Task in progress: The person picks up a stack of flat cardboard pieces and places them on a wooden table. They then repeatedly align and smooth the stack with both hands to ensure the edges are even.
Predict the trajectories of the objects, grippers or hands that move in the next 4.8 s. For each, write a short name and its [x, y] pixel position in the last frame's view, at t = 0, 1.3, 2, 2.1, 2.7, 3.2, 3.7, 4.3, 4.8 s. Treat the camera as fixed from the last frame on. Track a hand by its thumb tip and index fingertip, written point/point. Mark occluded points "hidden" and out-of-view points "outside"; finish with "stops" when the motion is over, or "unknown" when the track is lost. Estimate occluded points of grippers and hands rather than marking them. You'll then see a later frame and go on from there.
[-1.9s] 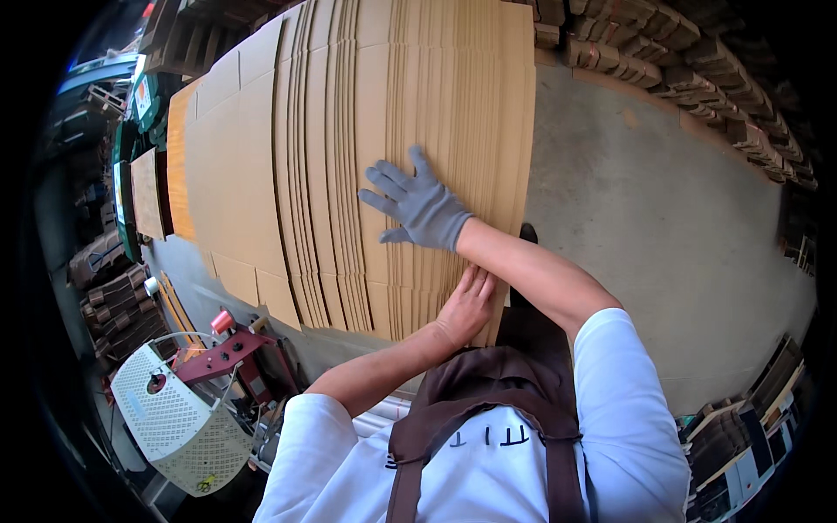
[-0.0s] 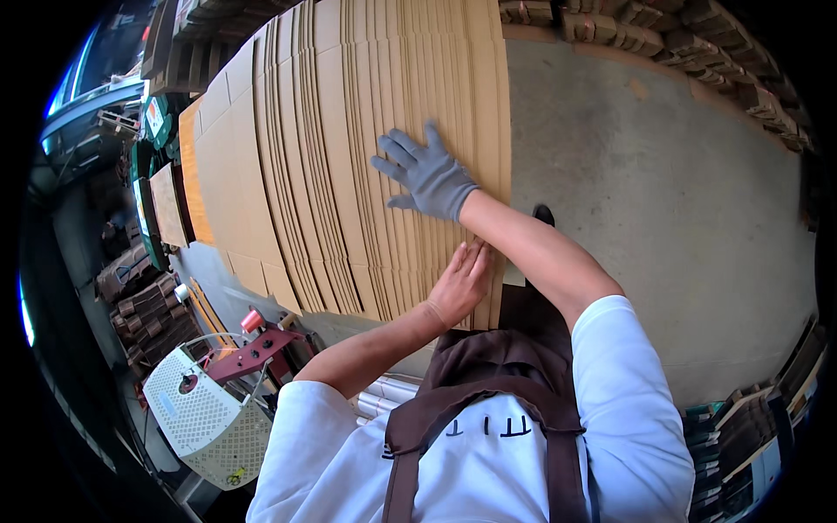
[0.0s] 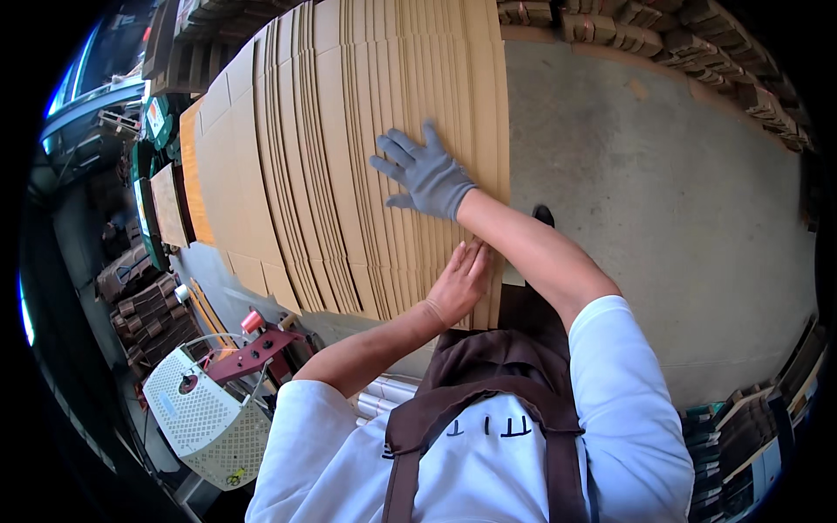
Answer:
stack of flat brown cardboard sheets: [360, 150] [346, 157] [319, 177] [317, 176] [328, 166] [328, 166] [323, 159] [310, 171] [309, 174]
left hand: [478, 285]/[488, 253] [493, 287]/[501, 267] [528, 252]/[542, 234] [528, 254]/[545, 237] [508, 270]/[517, 241] [387, 249]/[366, 215] [402, 237]/[383, 199] [378, 242]/[366, 211] [319, 236]/[302, 216]
right hand: [390, 200]/[377, 156] [358, 201]/[348, 159] [317, 205]/[308, 166] [313, 204]/[306, 164] [411, 216]/[414, 178] [567, 284]/[579, 270] [447, 260]/[463, 222] [399, 234]/[409, 212] [350, 181]/[351, 188]

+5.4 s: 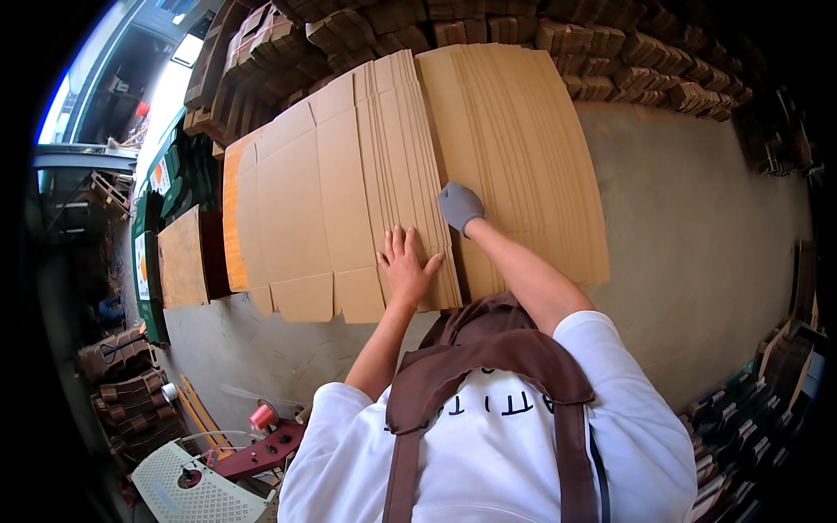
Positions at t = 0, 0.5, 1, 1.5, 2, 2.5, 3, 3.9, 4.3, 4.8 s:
stack of flat brown cardboard sheets: [412, 183] [421, 180] [419, 180] [417, 182] [416, 181] [415, 179] [424, 174] [443, 185] [435, 204] [420, 180]
left hand: [439, 257]/[410, 230] [460, 258]/[431, 226] [462, 259]/[433, 227] [465, 261]/[435, 229] [463, 263]/[435, 230] [412, 327]/[419, 338] [424, 330]/[439, 326] [434, 305]/[448, 310] [436, 296]/[446, 307] [436, 288]/[448, 295]
right hand: [441, 194]/[446, 197] [461, 194]/[465, 197] [464, 196]/[470, 197] [469, 198]/[476, 199] [467, 199]/[476, 199] [501, 137]/[504, 132] [434, 49]/[438, 45] [463, 59]/[466, 63] [508, 241]/[507, 243] [497, 237]/[500, 242]

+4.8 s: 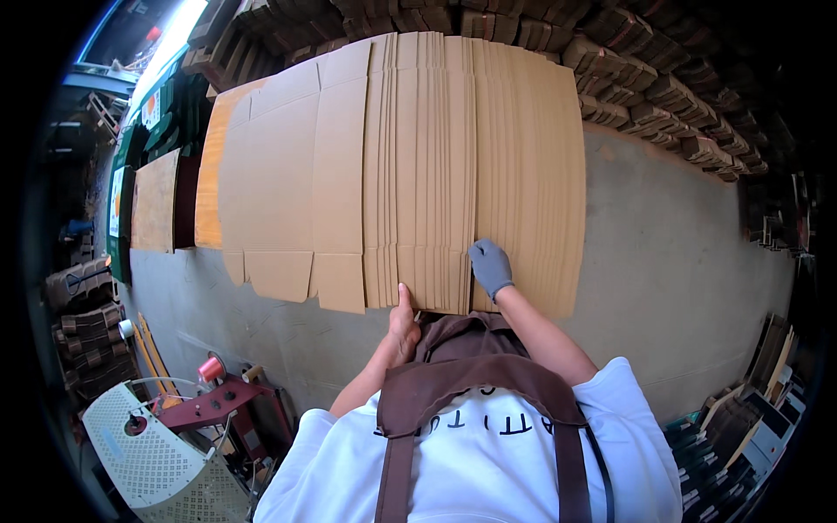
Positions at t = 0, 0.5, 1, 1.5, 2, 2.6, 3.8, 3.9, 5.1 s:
left hand: [398, 283]/[410, 290] [399, 281]/[411, 287] [400, 288]/[407, 297] [406, 291]/[411, 298] [403, 294]/[411, 301] [401, 296]/[412, 305] [483, 269]/[468, 234] [481, 271]/[467, 236] [485, 287]/[468, 253]
right hand: [471, 247]/[473, 251] [473, 244]/[474, 248] [478, 189]/[481, 194] [451, 124]/[453, 128] [452, 120]/[455, 127] [449, 124]/[452, 128] [445, 121]/[448, 131] [443, 125]/[444, 132] [453, 44]/[459, 43]

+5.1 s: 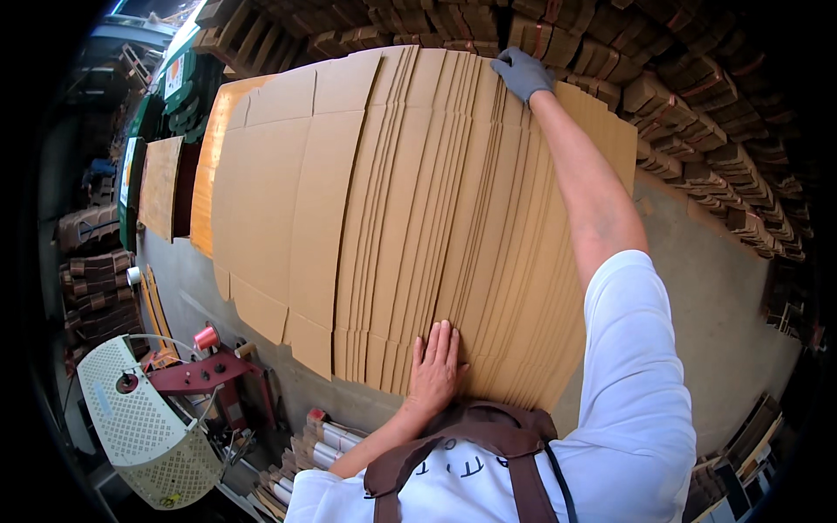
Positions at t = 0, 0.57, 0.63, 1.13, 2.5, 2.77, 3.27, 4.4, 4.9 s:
stack of flat brown cardboard sheets: [412, 216] [409, 221] [409, 221] [405, 233] [383, 228] [382, 229] [393, 226] [400, 237] [451, 241]
left hand: [465, 368]/[454, 331] [466, 366]/[455, 328] [467, 365]/[456, 327] [470, 356]/[462, 318] [454, 336]/[442, 298] [449, 338]/[437, 299] [426, 328]/[420, 293] [374, 320]/[365, 294] [507, 330]/[527, 316]
right hand: [491, 62]/[500, 60] [476, 130]/[477, 137] [473, 147]/[472, 155] [473, 154]/[477, 167] [419, 159]/[424, 163] [423, 161]/[426, 165] [407, 160]/[410, 162] [590, 307]/[599, 301] [568, 326]/[560, 326]

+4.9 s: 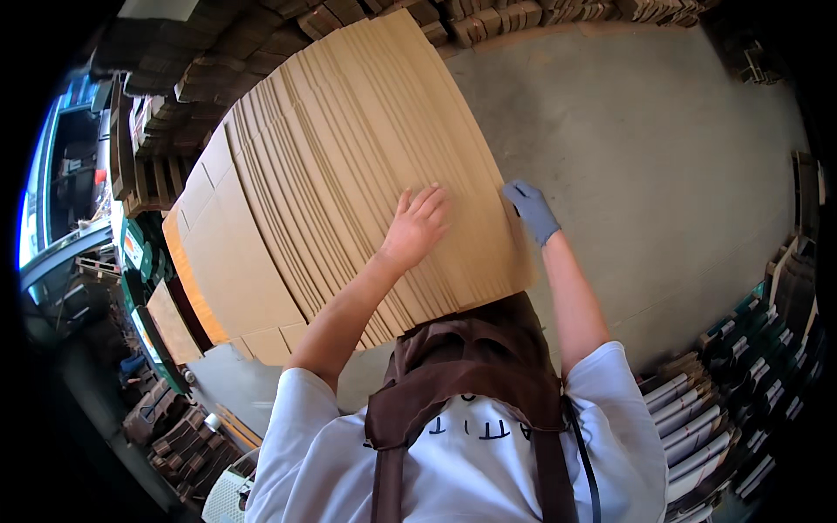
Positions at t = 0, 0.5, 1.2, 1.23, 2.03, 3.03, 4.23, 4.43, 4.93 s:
stack of flat brown cardboard sheets: [353, 196] [366, 168] [363, 161] [362, 160] [360, 158] [371, 162] [366, 178] [357, 189] [362, 182]
left hand: [442, 227]/[447, 204] [469, 190]/[476, 178] [482, 187]/[478, 172] [482, 188]/[478, 172] [478, 190]/[474, 174] [478, 189]/[472, 174] [441, 192]/[450, 168] [442, 189]/[450, 165] [443, 180]/[450, 165]
right hand: [505, 189]/[503, 195] [492, 202]/[489, 209] [497, 202]/[496, 213] [496, 202]/[496, 213] [494, 204]/[499, 218] [494, 202]/[494, 214] [523, 216]/[516, 224] [526, 219]/[531, 217] [477, 201]/[480, 204]

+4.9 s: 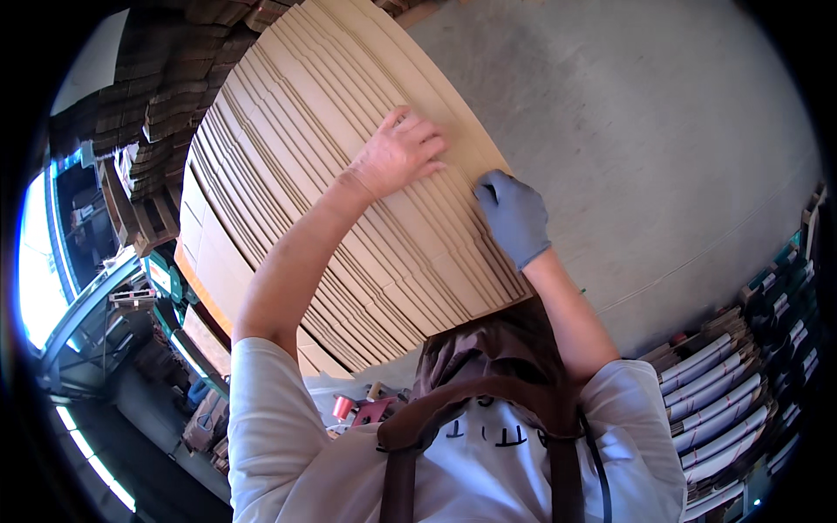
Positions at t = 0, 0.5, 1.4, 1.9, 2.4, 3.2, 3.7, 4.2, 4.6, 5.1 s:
stack of flat brown cardboard sheets: [340, 190] [346, 188] [330, 185] [333, 180] [339, 183] [361, 187] [368, 185] [375, 183] [372, 184] [354, 188]
left hand: [436, 166]/[441, 147] [441, 160]/[442, 143] [448, 167]/[444, 151] [452, 175]/[444, 159] [445, 168]/[441, 154] [421, 131]/[423, 118] [423, 127]/[419, 115] [422, 127]/[417, 114] [424, 125]/[417, 113] [420, 166]/[439, 150]
right hand: [482, 185]/[486, 188] [479, 180]/[490, 184] [475, 178]/[494, 172] [475, 180]/[505, 173] [476, 180]/[498, 178] [474, 195]/[485, 199] [476, 194]/[488, 197] [474, 194]/[485, 196] [476, 192]/[486, 193] [479, 185]/[493, 186]

